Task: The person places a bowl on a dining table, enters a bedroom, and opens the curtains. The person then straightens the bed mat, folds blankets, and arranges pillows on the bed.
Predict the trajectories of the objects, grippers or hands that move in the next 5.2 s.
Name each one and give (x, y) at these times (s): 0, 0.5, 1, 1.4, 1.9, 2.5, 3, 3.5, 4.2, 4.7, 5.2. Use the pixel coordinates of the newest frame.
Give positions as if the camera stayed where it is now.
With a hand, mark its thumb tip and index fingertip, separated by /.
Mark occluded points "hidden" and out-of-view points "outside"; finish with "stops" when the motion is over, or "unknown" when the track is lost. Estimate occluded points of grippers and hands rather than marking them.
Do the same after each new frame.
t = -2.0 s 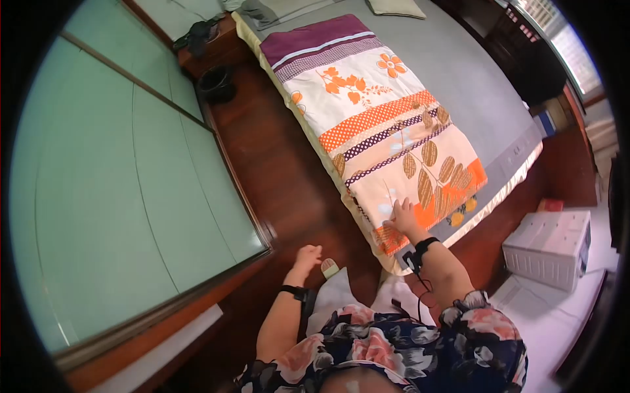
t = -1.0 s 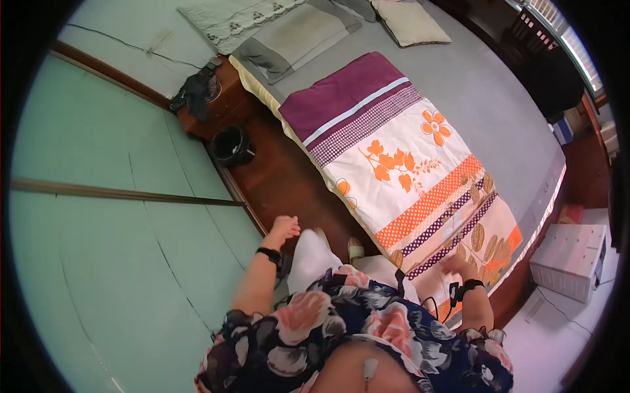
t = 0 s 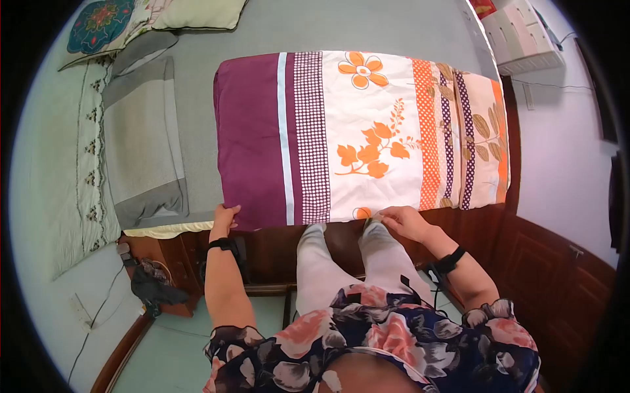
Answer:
orange, white and purple floral quilt: (366, 138) (411, 136) (424, 135) (427, 134) (432, 135) (448, 132) (456, 133) (488, 140) (394, 129) (384, 130) (388, 126)
left hand: (238, 201)/(229, 201) (365, 180)/(356, 163) (405, 198)/(401, 178) (406, 167)/(401, 172) (387, 88)/(373, 76) (411, 129)/(408, 109) (434, 172)/(431, 150) (480, 150)/(474, 142) (348, 136)/(348, 127) (338, 134)/(335, 134) (340, 71)/(339, 74)
right hand: (387, 219)/(384, 212) (416, 222)/(411, 218) (417, 182)/(413, 181) (401, 180)/(399, 168) (422, 185)/(423, 173) (453, 194)/(457, 182) (503, 174)/(508, 169) (522, 175)/(520, 165) (374, 217)/(372, 214) (418, 228)/(415, 227) (433, 192)/(438, 184)

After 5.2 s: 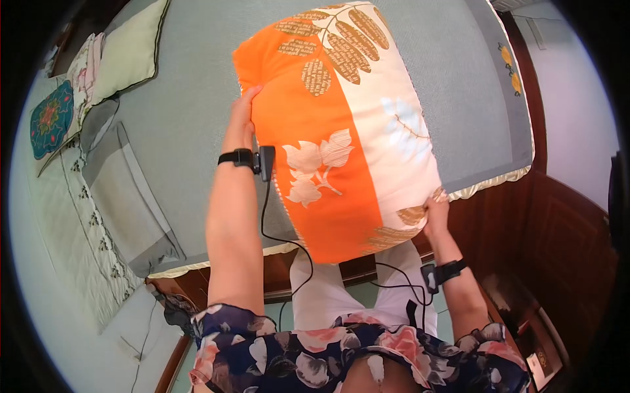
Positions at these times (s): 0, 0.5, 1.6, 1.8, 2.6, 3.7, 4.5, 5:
orange, white and purple floral quilt: (340, 133) (340, 163) (251, 280) (186, 314) (101, 240) stops
cream cushion with green geometric pattern: (130, 51) (130, 51) (130, 51) (130, 51) (130, 51) (130, 51) (117, 74) (61, 211)
left hand: (257, 83)/(262, 84) (280, 230)/(285, 226) (217, 299)/(221, 277) (207, 330)/(202, 313) (134, 270)/(144, 263) (97, 236)/(86, 242) (104, 229)/(92, 236) (105, 249)/(78, 234)
right hand: (423, 200)/(430, 186) (471, 102)/(474, 94) (404, 209)/(406, 182) (235, 226)/(232, 201) (107, 214)/(114, 197) (139, 89)/(154, 85) (139, 86)/(144, 78) (56, 228)/(53, 201)

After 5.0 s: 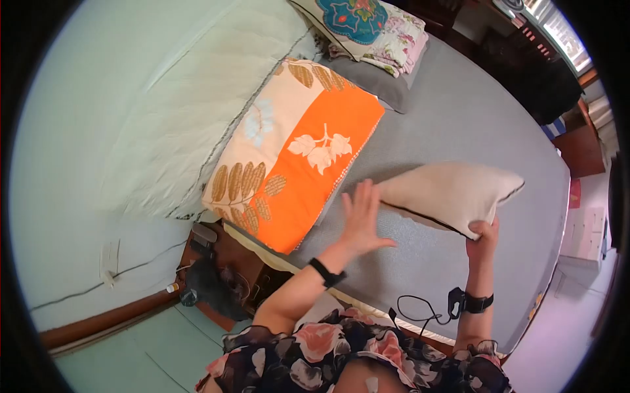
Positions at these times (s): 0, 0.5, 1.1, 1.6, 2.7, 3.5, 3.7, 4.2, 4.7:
cream cushion with green geometric pattern: (451, 196) (275, 95) (215, 115) stops
left hand: (394, 240)/(375, 184) (253, 195)/(240, 168) (211, 162)/(208, 157) (279, 267)/(276, 266) (377, 310)/(375, 304) (393, 337)/(389, 327) (409, 326)/(407, 312) (481, 363)/(482, 353) (502, 352)/(502, 343)
right hand: (476, 227)/(475, 199) (164, 274)/(149, 251) (358, 250)/(357, 243) (370, 264)/(372, 244) unknown

